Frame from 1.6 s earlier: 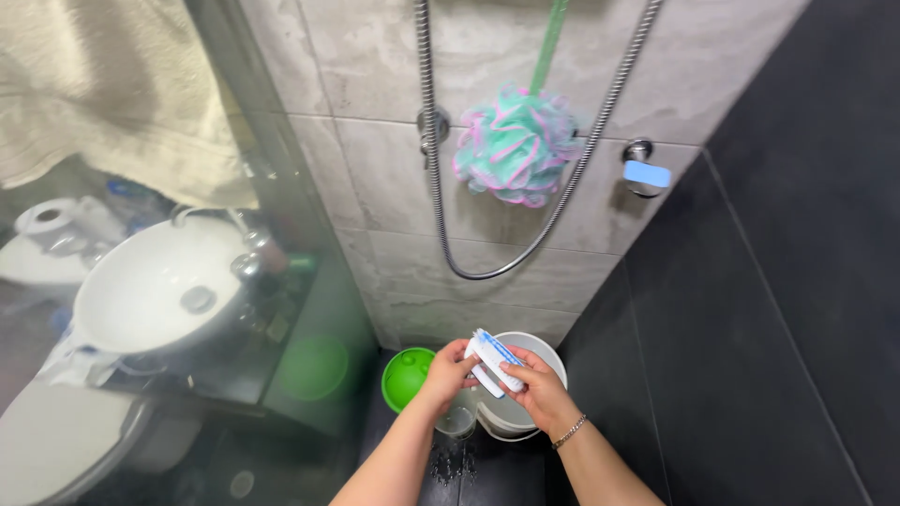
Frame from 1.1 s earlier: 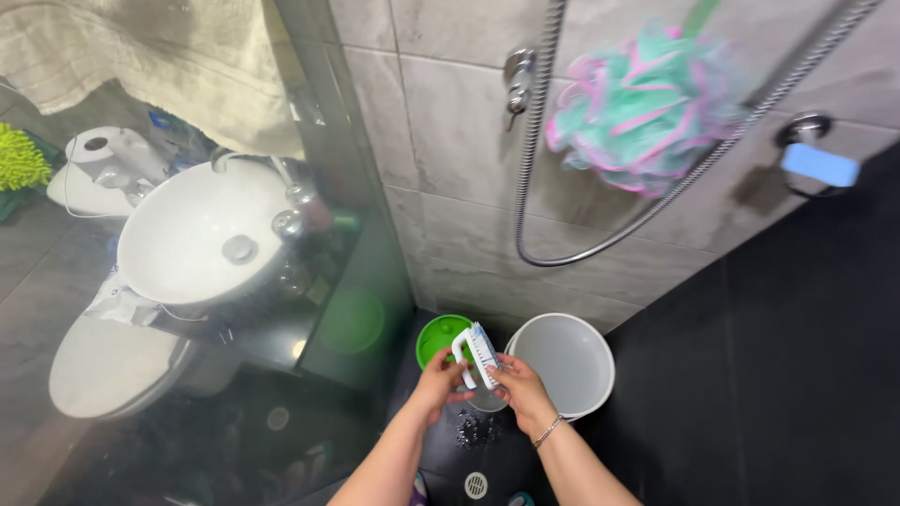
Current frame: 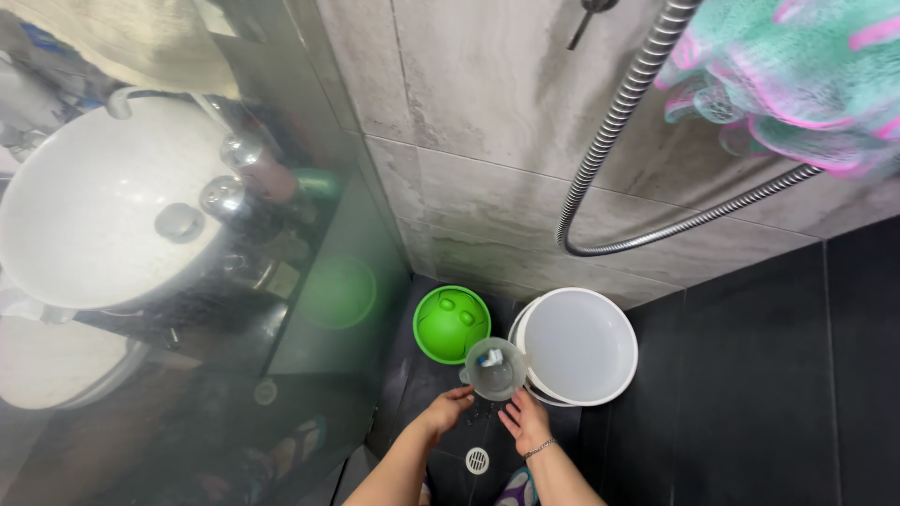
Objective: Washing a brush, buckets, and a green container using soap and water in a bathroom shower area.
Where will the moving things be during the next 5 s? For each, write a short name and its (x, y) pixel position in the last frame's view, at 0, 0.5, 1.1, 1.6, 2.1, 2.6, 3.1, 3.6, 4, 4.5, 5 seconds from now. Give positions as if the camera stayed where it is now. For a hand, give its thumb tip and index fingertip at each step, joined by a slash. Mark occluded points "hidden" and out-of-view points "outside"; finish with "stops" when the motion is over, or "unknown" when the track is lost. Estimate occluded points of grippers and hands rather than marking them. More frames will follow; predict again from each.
white and blue scrub brush: (491, 360) (491, 360) (491, 360) (491, 360) (491, 360) (491, 360) (491, 360) (491, 360) (493, 347) (475, 310) (475, 310)
clear plastic jug: (495, 368) (495, 368) (495, 368) (495, 368) (495, 368) (495, 368) (495, 368) (495, 368) (495, 339) (477, 294) (477, 294)
green plastic bin: (451, 326) (451, 326) (451, 326) (451, 326) (451, 326) (466, 316) (454, 311) (437, 318) (436, 317) (430, 318) (443, 312)
green frog-face swing lid: (451, 323) (451, 323) (451, 323) (451, 323) (451, 323) (470, 310) (456, 306) (437, 313) (436, 313) (430, 314) (442, 308)
left hand: (475, 397)/(478, 387) (456, 372)/(454, 365) (441, 361)/(437, 358) (431, 347)/(426, 344) (428, 333)/(423, 332) (434, 339)/(431, 335) (431, 347)/(426, 345) (424, 352)/(413, 348) (421, 351)/(415, 349) (421, 354)/(415, 352) (431, 351)/(431, 345)
right hand: (517, 387)/(517, 386) (515, 373)/(509, 370) (498, 360)/(494, 360) (469, 360)/(467, 362) (462, 342)/(466, 345) (465, 341)/(462, 342) (455, 343)/(455, 343) (456, 347)/(462, 345) (500, 361)/(504, 366) (506, 338)/(513, 330) (474, 347)/(481, 323)

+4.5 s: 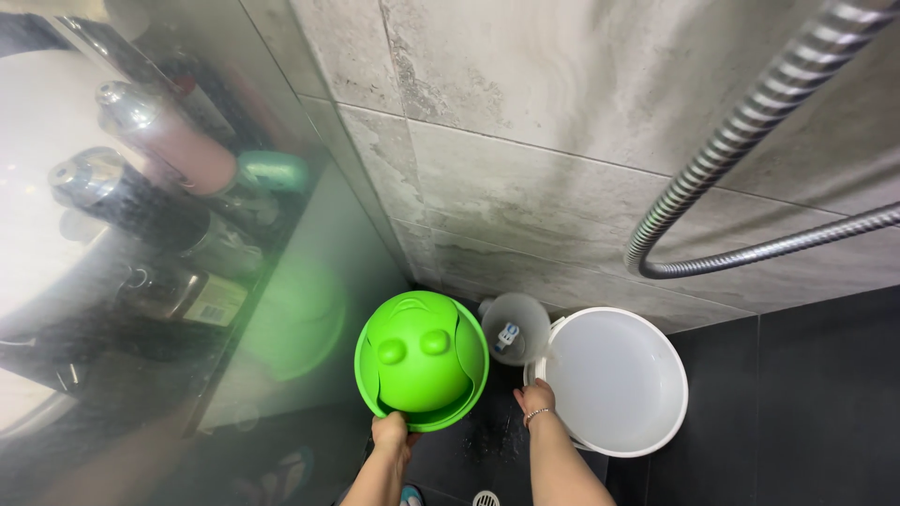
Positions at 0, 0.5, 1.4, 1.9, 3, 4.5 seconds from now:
green plastic bin: (420, 364) (437, 382) (569, 449) (609, 467) outside (464, 469)
green frog-face swing lid: (420, 358) (435, 376) (405, 424) outside outside outside
small long-handled brush: hidden hidden (572, 451) (572, 451) (500, 392) hidden
left hand: (402, 409)/(395, 401) (415, 416)/(417, 402) (368, 427)/(368, 407) (406, 426)/(364, 356) (430, 434)/(419, 399) (394, 395)/(382, 414)
right hand: (527, 389)/(538, 377) (483, 437)/(498, 388) (562, 477)/(580, 442) (606, 497)/(635, 471) (480, 458)/(469, 404) (548, 353)/(540, 340)

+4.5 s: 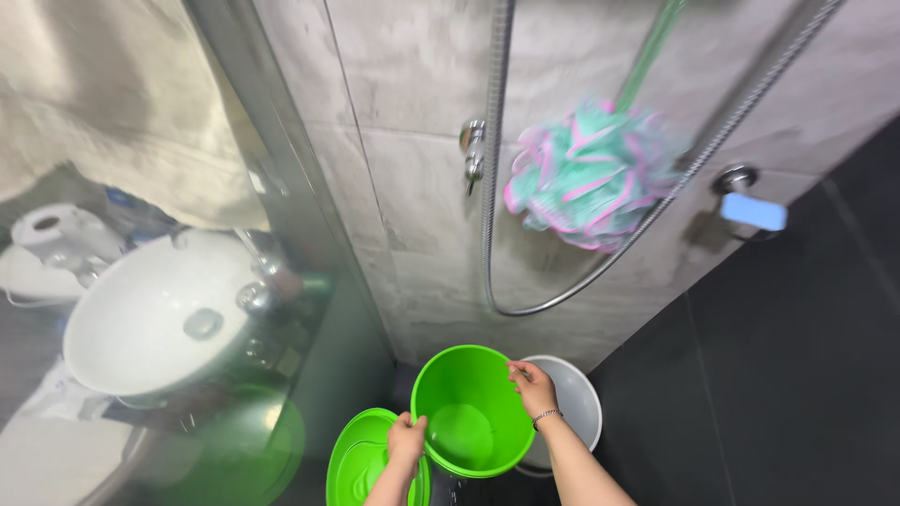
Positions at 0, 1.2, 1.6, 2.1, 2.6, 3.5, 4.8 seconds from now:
green plastic bin: (472, 410) (529, 375) (517, 356) (559, 377) (534, 407) (517, 433) (501, 404)
green frog-face swing lid: (371, 461) (373, 403) (348, 379) (345, 405) (340, 449) (388, 462) (378, 437)
chrome handheld shower head: hidden hidden hidden hidden hidden (810, 218) (683, 240)
left hand: (425, 415)/(419, 428) (444, 316)/(446, 325) (409, 267)/(410, 284) (420, 284)/(427, 304) (402, 338)/(409, 350) (434, 386)/(436, 388) (426, 382)/(427, 389)
right hand: (512, 365)/(507, 362) (649, 355)/(647, 338) (797, 224)/(801, 199) unknown

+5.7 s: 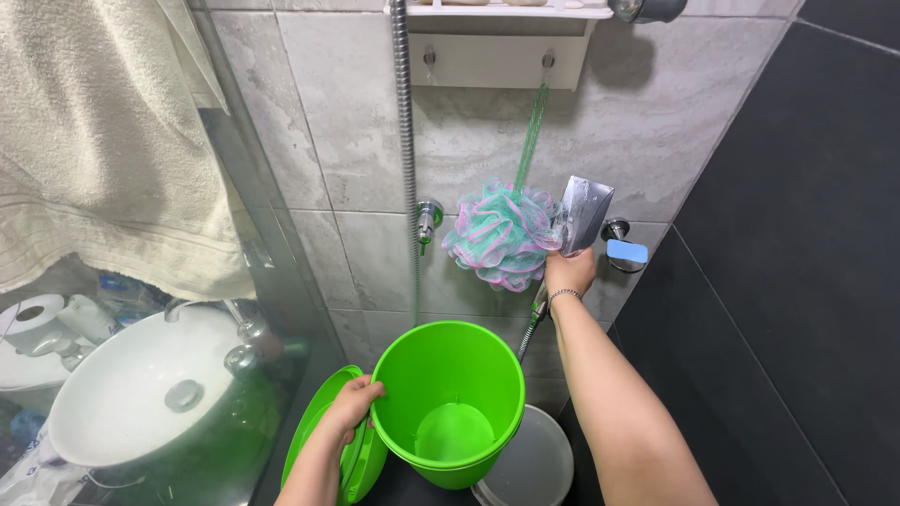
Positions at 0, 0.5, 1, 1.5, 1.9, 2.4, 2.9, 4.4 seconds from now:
green plastic bin: (449, 401) (449, 409) (448, 412) (442, 426) (446, 445) (446, 444) (472, 401) (524, 418)
green frog-face swing lid: (335, 440) (335, 450) (334, 457) (332, 470) (342, 474) (339, 478) (415, 503) (457, 484)
chrome handheld shower head: (579, 225) (583, 231) (579, 233) (580, 248) (555, 299) (588, 378) (572, 417) (552, 410)
light blue soap bar: (627, 252) (627, 252) (627, 252) (627, 252) (642, 263) hidden hidden hidden
left hand: (383, 388)/(384, 395) (384, 397)/(384, 404) (383, 402)/(384, 408) (377, 417)/(379, 424) (385, 428)/(385, 434) (391, 434)/(395, 437) (424, 419)/(428, 422) (491, 434)/(494, 436)
right hand: (549, 246)/(569, 253) (550, 246)/(566, 255) (548, 241)/(560, 257) (561, 236)/(546, 242) (527, 310)/(546, 318) (559, 390)/(567, 393) (548, 434)/(553, 437) (538, 431)/(560, 440)

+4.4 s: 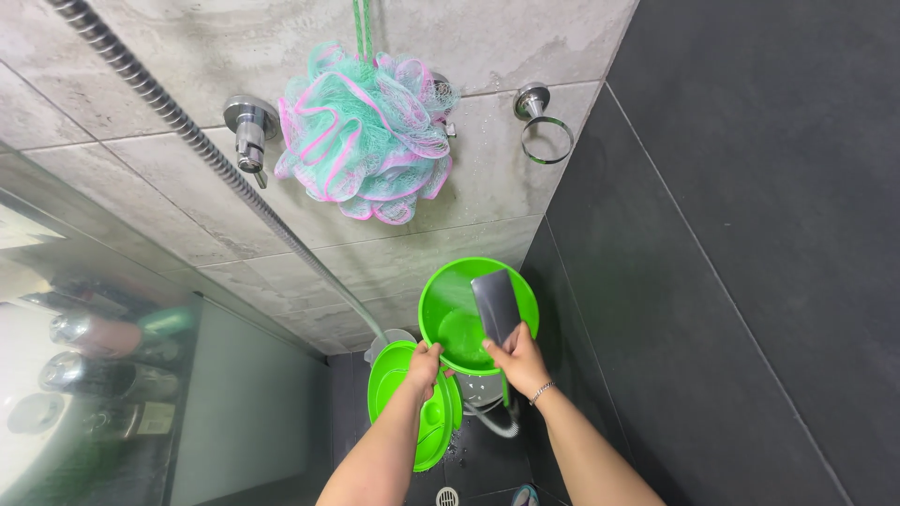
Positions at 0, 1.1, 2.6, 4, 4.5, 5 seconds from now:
green plastic bin: (474, 315) (459, 300) (453, 332) (453, 338) (451, 337) (425, 323)
green frog-face swing lid: (413, 405) (413, 404) (388, 421) (384, 425) (385, 427) (399, 433)
chrome handheld shower head: (496, 312) (494, 316) (503, 315) (491, 327) (486, 346) (504, 349)
left hand: (440, 343)/(444, 342) (430, 334)/(433, 331) (420, 355)/(423, 358) (418, 361)/(422, 361) (420, 358)/(422, 360) (400, 348)/(402, 353)
right hand: (484, 342)/(511, 343) (483, 345)/(511, 348) (484, 343)/(510, 342) (470, 355)/(495, 358) (472, 375)/(500, 376) (483, 372)/(509, 378)

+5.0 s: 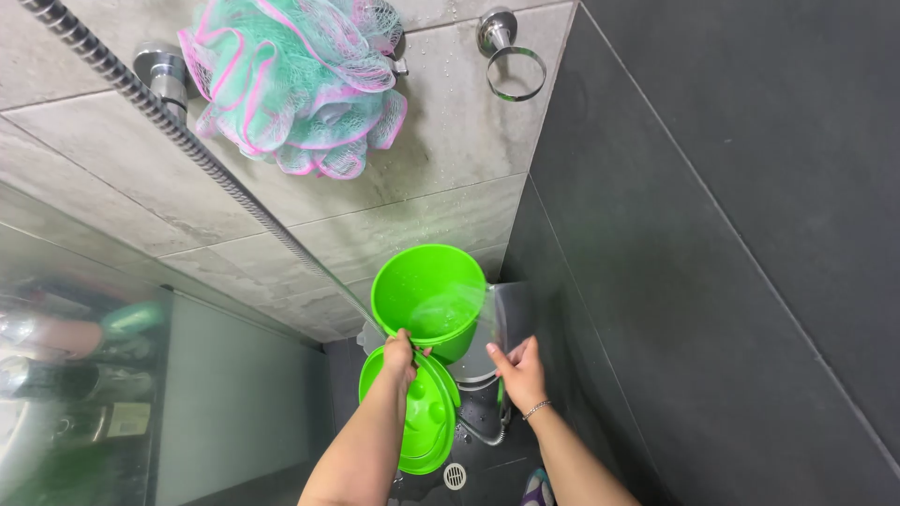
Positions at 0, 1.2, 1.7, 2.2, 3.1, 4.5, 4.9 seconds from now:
green plastic bin: (429, 301) (403, 300) (427, 297) (444, 284) (413, 296) (428, 292) (431, 297)
green frog-face swing lid: (411, 409) (437, 399) (442, 402) (426, 382) (388, 382) (381, 373) (393, 375)
chrome handheld shower head: (509, 322) (494, 340) (495, 346) (502, 347) (503, 342) (424, 299) (481, 295)
left hand: (406, 327)/(408, 331) (398, 340)/(404, 340) (409, 333)/(420, 339) (422, 318)/(425, 326) (433, 318)/(420, 329) (441, 340)/(436, 333) (434, 338)/(417, 321)
right hand: (489, 346)/(515, 351) (476, 364)/(496, 353) (478, 369)/(498, 360) (479, 368)/(496, 368) (480, 365)/(499, 363) (420, 330)/(429, 328) (461, 317)/(467, 322)

